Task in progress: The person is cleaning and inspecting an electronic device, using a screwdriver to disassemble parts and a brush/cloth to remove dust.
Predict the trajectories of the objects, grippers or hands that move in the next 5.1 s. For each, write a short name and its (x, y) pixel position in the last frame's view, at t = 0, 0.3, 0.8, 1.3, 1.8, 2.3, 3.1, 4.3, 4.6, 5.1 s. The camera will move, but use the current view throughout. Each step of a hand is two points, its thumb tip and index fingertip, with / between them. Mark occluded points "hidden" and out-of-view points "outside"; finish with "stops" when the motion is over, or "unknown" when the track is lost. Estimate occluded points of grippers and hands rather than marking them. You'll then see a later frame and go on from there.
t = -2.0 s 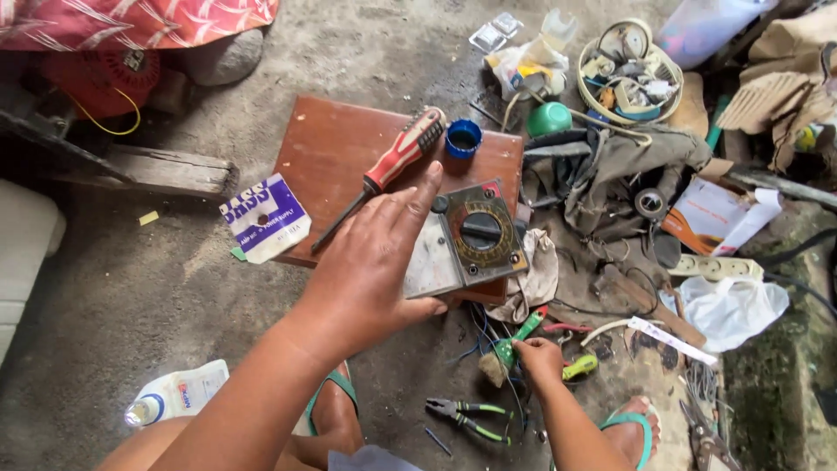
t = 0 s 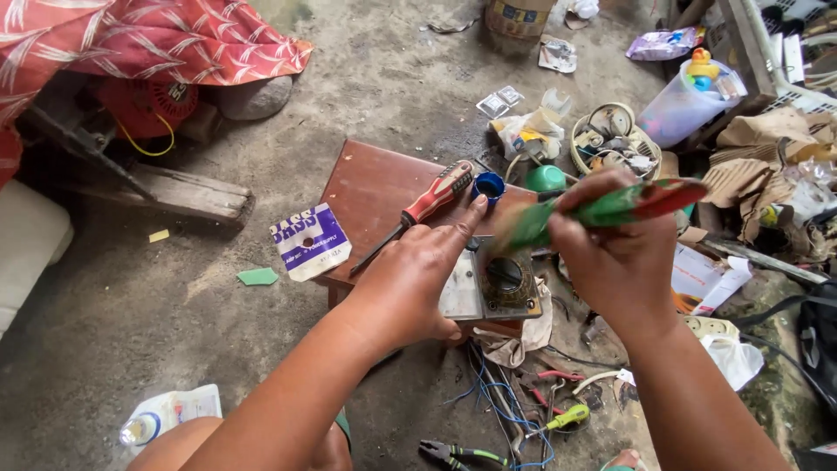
black analog multimeter: (484, 281) (486, 279) (480, 275) (484, 276) (483, 270) (483, 263) (495, 272) (468, 251) (468, 248) (497, 277)
green paintbrush with red tip: (588, 212) (558, 226) (569, 255) (617, 287) (602, 329) (656, 325) (721, 332) (625, 318) (532, 399) (501, 453)
left hand: (447, 336)/(481, 192) (451, 332)/(480, 190) (449, 336)/(482, 195) (447, 330)/(485, 193) (446, 327)/(487, 192) (464, 323)/(464, 185) (482, 277)/(457, 209) (450, 219)/(461, 238) (447, 203)/(453, 228) (468, 309)/(477, 237)
right hand: (551, 228)/(552, 215) (548, 229)/(565, 228) (552, 277)/(558, 267) (572, 296)/(576, 278) (539, 350)/(541, 344) (644, 309)/(663, 297) (636, 302)/(661, 297) (603, 316)/(610, 312) (522, 396)/(529, 392) (542, 323)/(535, 318)

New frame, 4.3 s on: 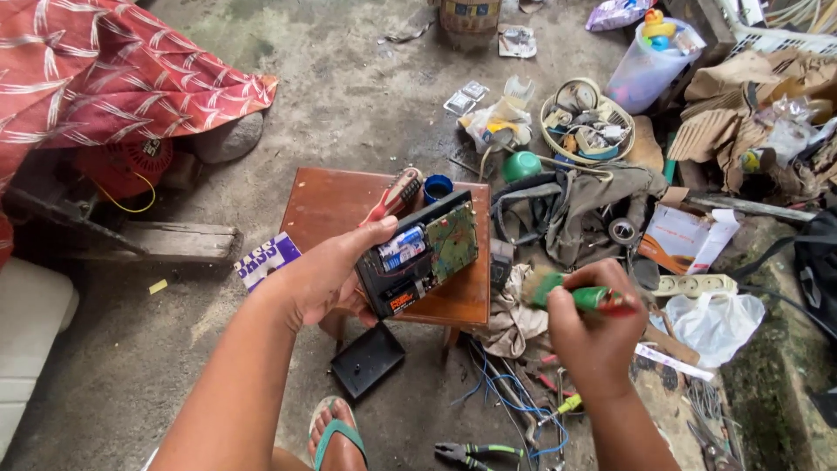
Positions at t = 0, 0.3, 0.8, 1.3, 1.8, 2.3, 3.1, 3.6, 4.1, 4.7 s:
black analog multimeter: (418, 254) (418, 251) (443, 274) (428, 298) (426, 299) (423, 312) (438, 276) (433, 283) (429, 287) (433, 280)
green paintbrush with red tip: (575, 294) (531, 388) (513, 450) stops
left hand: (391, 227)/(415, 242) (385, 211)/(404, 233) (414, 310)/(423, 239) (376, 340)/(441, 239) (380, 328)/(433, 230) (367, 319)/(436, 237) (390, 301)/(371, 258) (410, 338)/(390, 295) (414, 348)/(387, 285) (422, 344)/(384, 283)
right hand: (566, 296)/(572, 291) (524, 387)/(531, 382) (523, 311)/(515, 307) (488, 310)/(482, 298) (476, 303)/(449, 294) (452, 325)/(467, 310) (449, 300)/(458, 307) (457, 309)/(456, 321) (459, 315)/(464, 325) (446, 304)/(467, 325)

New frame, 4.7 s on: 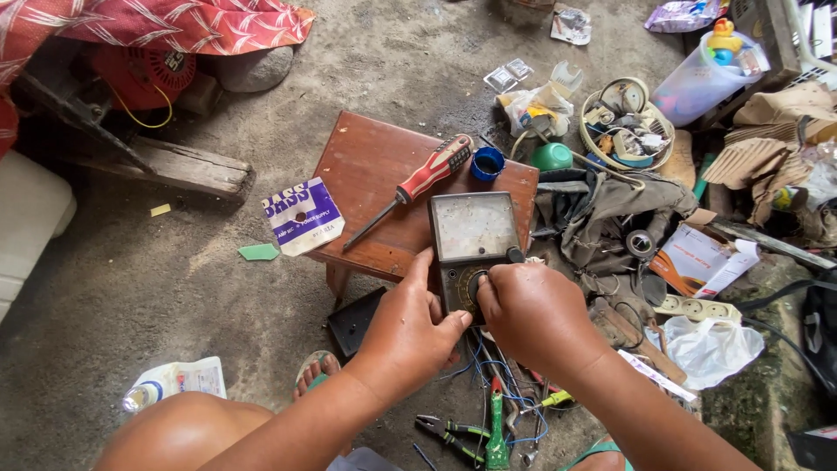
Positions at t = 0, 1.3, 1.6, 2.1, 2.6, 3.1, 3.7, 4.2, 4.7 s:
black analog multimeter: (477, 256) (488, 255) (480, 261) (479, 263) (473, 255) (467, 253) (476, 248) (483, 255) (488, 237)
beige cloth rag: (502, 338) (502, 338) (502, 338) (502, 338) (502, 338) (502, 338) (502, 338) (502, 338) (525, 290)
left hand: (459, 319)/(424, 251) (455, 314)/(429, 245) (455, 311)/(429, 247) (455, 311)/(427, 248) (451, 299)/(423, 238) (454, 297)/(423, 237) (454, 303)/(425, 242) (456, 309)/(422, 241) (447, 288)/(439, 248)
right hand: (486, 283)/(501, 308) (489, 285)/(498, 296) (491, 285)/(488, 293) (497, 292)/(482, 286) (495, 279)/(477, 278) (498, 278)/(488, 271) (494, 266)/(500, 284) (566, 262)/(560, 276) (511, 328)/(531, 314)

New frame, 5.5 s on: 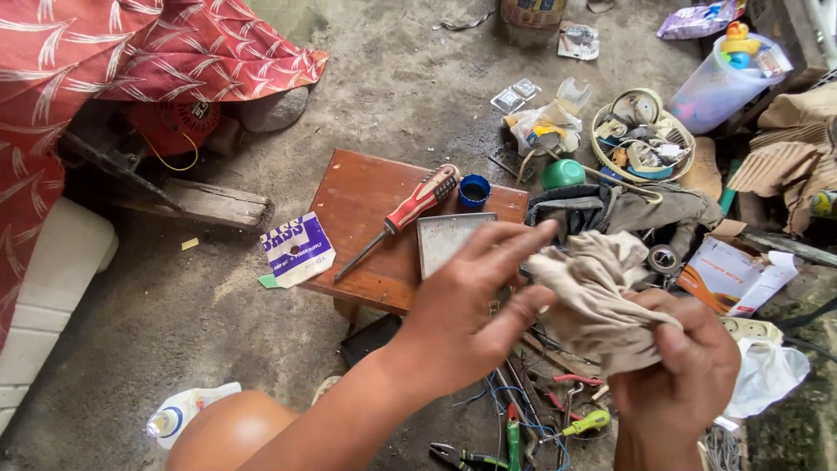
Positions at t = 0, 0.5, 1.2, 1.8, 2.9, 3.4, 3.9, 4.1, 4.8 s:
beige cloth rag: (602, 298) (514, 409) (458, 319) (494, 355) (449, 325) (463, 336) (464, 329) (461, 347) (450, 342)
left hand: (556, 305)/(568, 227) (523, 286)/(517, 266) (453, 366)/(479, 208) (475, 348)/(477, 233) (477, 344)/(472, 235) (473, 344)/(470, 239) (474, 335)/(467, 238) (475, 340)/(469, 239) (470, 342)/(468, 240)
right hand: (662, 343)/(657, 323) (667, 321)/(643, 330) (506, 347)/(517, 349) (546, 333)/(556, 337) (485, 346)/(494, 326) (471, 361)/(493, 344) (467, 348)/(486, 332) (471, 388)/(482, 369) (470, 391)/(481, 364)

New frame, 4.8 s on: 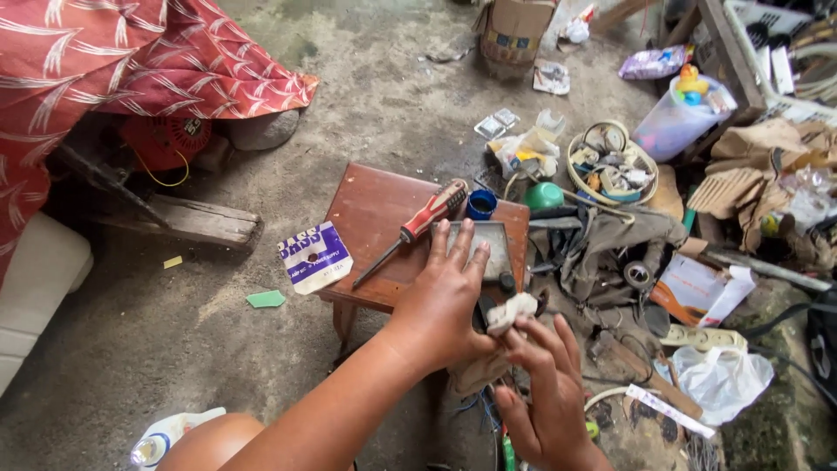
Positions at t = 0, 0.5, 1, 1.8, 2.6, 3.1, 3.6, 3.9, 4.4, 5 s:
beige cloth rag: (501, 335) (503, 337) (500, 334) (504, 338) (506, 325) (498, 320) (511, 334) (514, 318) (522, 316) (512, 322)
lime-green screwdriver: (591, 429) (591, 429) (591, 429) (591, 429) (591, 429) (591, 429) (591, 429) (591, 429) (610, 399) (766, 270)
left hand: (487, 346)/(484, 248) (493, 344)/(482, 243) (483, 343)/(490, 227) (490, 350)/(497, 227) (474, 342)/(508, 221) (477, 342)/(505, 214) (491, 304)/(500, 221) (488, 303)/(499, 217) (485, 304)/(497, 217) (489, 311)/(500, 221)
right hand: (499, 390)/(507, 365) (493, 368)/(510, 336) (502, 358)/(501, 326) (508, 316)/(494, 298) (521, 323)/(501, 293) (508, 310)/(496, 278) (533, 315)/(517, 290) (578, 379)/(577, 391) (585, 413)/(581, 424) (553, 333)/(564, 321)

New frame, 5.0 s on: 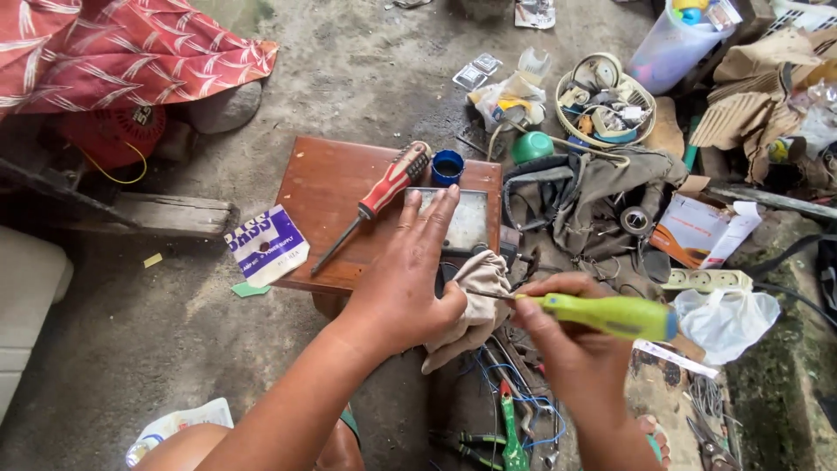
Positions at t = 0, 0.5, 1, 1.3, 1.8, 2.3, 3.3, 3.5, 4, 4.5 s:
beige cloth rag: (473, 304) (465, 312) (458, 317) (457, 319) (457, 314) (465, 324) (505, 308) (515, 307) (505, 328) (517, 376)
lime-green screwdriver: (595, 313) hidden (419, 301) (402, 315) (393, 316) (400, 365) (542, 412) hidden hidden hidden
left hand: (449, 292)/(454, 193) (445, 338)/(463, 207) (443, 344)/(454, 199) (441, 340)/(452, 200) (443, 345)/(450, 198) (466, 337)/(455, 208) (519, 337)/(477, 297) (497, 315)/(490, 318) (500, 297)/(504, 297) (519, 375)/(529, 330)
right hand: (518, 311)/(530, 298) (506, 303)/(513, 289) (502, 278)/(507, 267) (497, 285)/(501, 273) (494, 297)/(496, 282) (534, 311)/(535, 298) (603, 324)/(611, 307) (610, 327)/(624, 312) (641, 324)/(658, 310) (582, 344)/(613, 337)

